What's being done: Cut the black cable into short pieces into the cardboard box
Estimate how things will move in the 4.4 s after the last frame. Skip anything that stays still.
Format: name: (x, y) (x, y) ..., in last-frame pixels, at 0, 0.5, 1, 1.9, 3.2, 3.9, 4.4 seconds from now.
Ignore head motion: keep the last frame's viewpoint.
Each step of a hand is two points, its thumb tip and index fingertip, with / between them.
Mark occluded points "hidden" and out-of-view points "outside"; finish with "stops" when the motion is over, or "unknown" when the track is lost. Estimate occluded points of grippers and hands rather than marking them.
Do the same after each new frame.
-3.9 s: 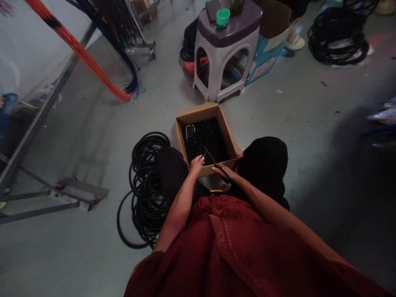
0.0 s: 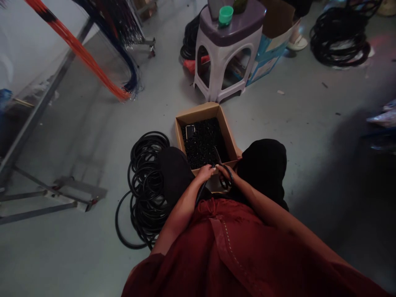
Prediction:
large black-handled scissors: (222, 166) (222, 149) (223, 131) (218, 114) (213, 126) (212, 127) (212, 130)
long black corrugated cable: (213, 167) (215, 168) (213, 140) (207, 117) (202, 118) (205, 122) (205, 125)
left hand: (215, 169)/(215, 171) (218, 170)/(221, 169) (214, 142)/(217, 142) (206, 119)/(209, 120) (202, 120)/(203, 119) (204, 123)/(205, 123) (205, 127)/(206, 126)

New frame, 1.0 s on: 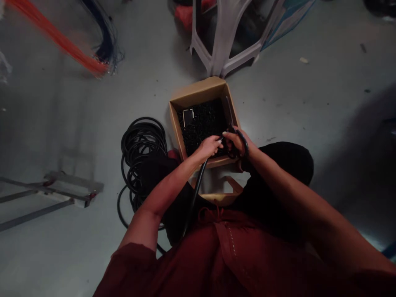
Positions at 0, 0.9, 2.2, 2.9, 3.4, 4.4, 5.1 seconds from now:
large black-handled scissors: (233, 128) (229, 104) (220, 119) (219, 121) (217, 124) (217, 127) (218, 130)
long black corrugated cable: (220, 139) (212, 107) (205, 108) (208, 114) (208, 117) (207, 121) (207, 125)
left hand: (220, 143)/(224, 142) (211, 111)/(215, 111) (206, 112)/(206, 109) (208, 117)/(208, 114) (208, 120)/(209, 118) (209, 125)/(211, 126) (208, 129)/(208, 132)
right hand: (221, 134)/(227, 136) (222, 112)/(222, 112) (217, 129)/(219, 123) (217, 130)/(218, 128) (221, 133)/(220, 130) (223, 131)/(222, 132) (223, 134)/(222, 134)

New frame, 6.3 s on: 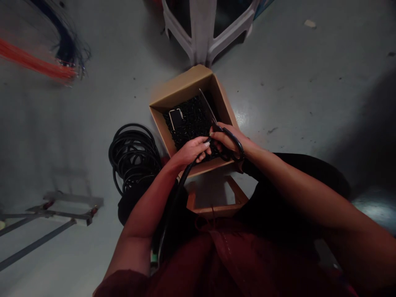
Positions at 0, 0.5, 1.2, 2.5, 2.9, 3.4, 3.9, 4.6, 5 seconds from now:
large black-handled scissors: (216, 125) (223, 117) (212, 126) (207, 133) (208, 133) (207, 132) (206, 131) (208, 134) (208, 134)
long black corrugated cable: (207, 140) (208, 138) (187, 119) (190, 124) (194, 126) (194, 127) (191, 129) stops
left hand: (210, 144)/(215, 142) (208, 144)/(212, 138) (187, 125)/(187, 117) (191, 129)/(194, 122) (194, 131)/(196, 123) (196, 132)/(197, 125) (199, 129)/(198, 134) (196, 132)/(199, 137) (198, 132)/(199, 137)
right hand: (212, 135)/(212, 137) (216, 127)/(216, 127) (207, 137)/(207, 131) (203, 146)/(205, 139) (202, 147)/(205, 139) (208, 143)/(209, 140) (210, 143)/(209, 139) (212, 144)/(211, 141) (212, 144)/(213, 142)

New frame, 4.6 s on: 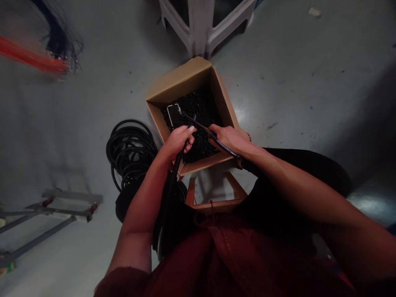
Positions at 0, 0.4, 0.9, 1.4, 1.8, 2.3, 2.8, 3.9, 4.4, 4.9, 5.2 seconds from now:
large black-handled scissors: (206, 130) (207, 130) (221, 113) (216, 116) (227, 106) (223, 107) (221, 111) (209, 124) stops
long black corrugated cable: (189, 128) (191, 127) (205, 132) (209, 137) (211, 134) (211, 131) (209, 131) (187, 113) (188, 113) (189, 115) (190, 118)
left hand: (194, 127)/(197, 132) (196, 128)/(197, 133) (208, 137)/(209, 139) (216, 141)/(213, 145) (214, 140)/(216, 137) (209, 135)/(210, 140) (208, 134)/(211, 139) (188, 116)/(191, 125) (189, 116)/(192, 122) (189, 118)/(192, 125) (191, 120)/(193, 127)
right hand: (211, 140)/(210, 137) (210, 139)/(211, 138) (212, 120)/(213, 122) (211, 128)/(210, 125) (220, 118)/(220, 113) (218, 121)/(217, 115) (216, 123)/(215, 117) (204, 138)/(204, 129) (204, 140)/(204, 133) (204, 139)/(206, 132) (205, 142)/(207, 133)

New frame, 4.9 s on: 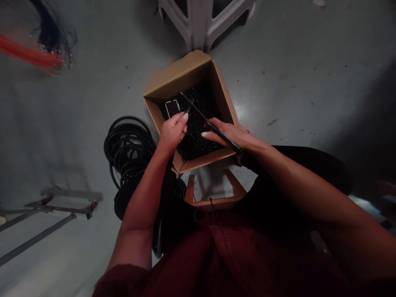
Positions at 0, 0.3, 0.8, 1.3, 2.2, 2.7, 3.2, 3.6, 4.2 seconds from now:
large black-handled scissors: (207, 121) (207, 122) (207, 122) (207, 123) (208, 132) (208, 132) (209, 131) (224, 103) (232, 89)
long black corrugated cable: (187, 111) (189, 113) (188, 117) (188, 116) (189, 124) (191, 125) (193, 124) (208, 125) (214, 114)
left hand: (187, 114)/(191, 121) (190, 116)/(192, 124) (193, 121)/(193, 125) (192, 121)/(192, 128) (190, 128)/(187, 137) (190, 128)/(188, 138) (193, 128)/(190, 137) (212, 130)/(211, 132) (224, 117)/(222, 119)
right hand: (203, 136)/(205, 129) (204, 139)/(206, 130) (209, 134)/(209, 130) (212, 134)/(211, 133) (212, 142)/(210, 139) (213, 142)/(211, 140) (213, 140)/(212, 137) (215, 113)/(213, 114) (218, 98)/(222, 106)

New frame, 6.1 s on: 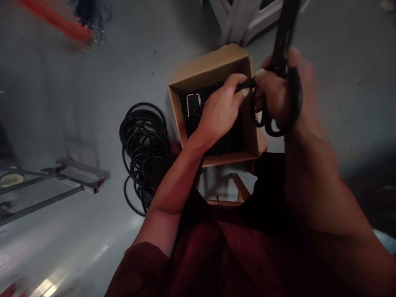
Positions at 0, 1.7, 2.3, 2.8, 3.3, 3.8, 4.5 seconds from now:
large black-handled scissors: hidden (239, 93) (238, 92) (232, 88) (230, 96) (233, 99) (237, 101)
long black corrugated cable: (245, 85) (218, 61) (221, 64) (219, 67) (214, 73) (213, 82) (212, 83)
left hand: (248, 90)/(254, 87) (221, 62)/(219, 64) (224, 66)/(223, 67) (223, 68)/(225, 69) (219, 73)/(219, 78) (220, 83)/(219, 84) (223, 83)/(220, 85)

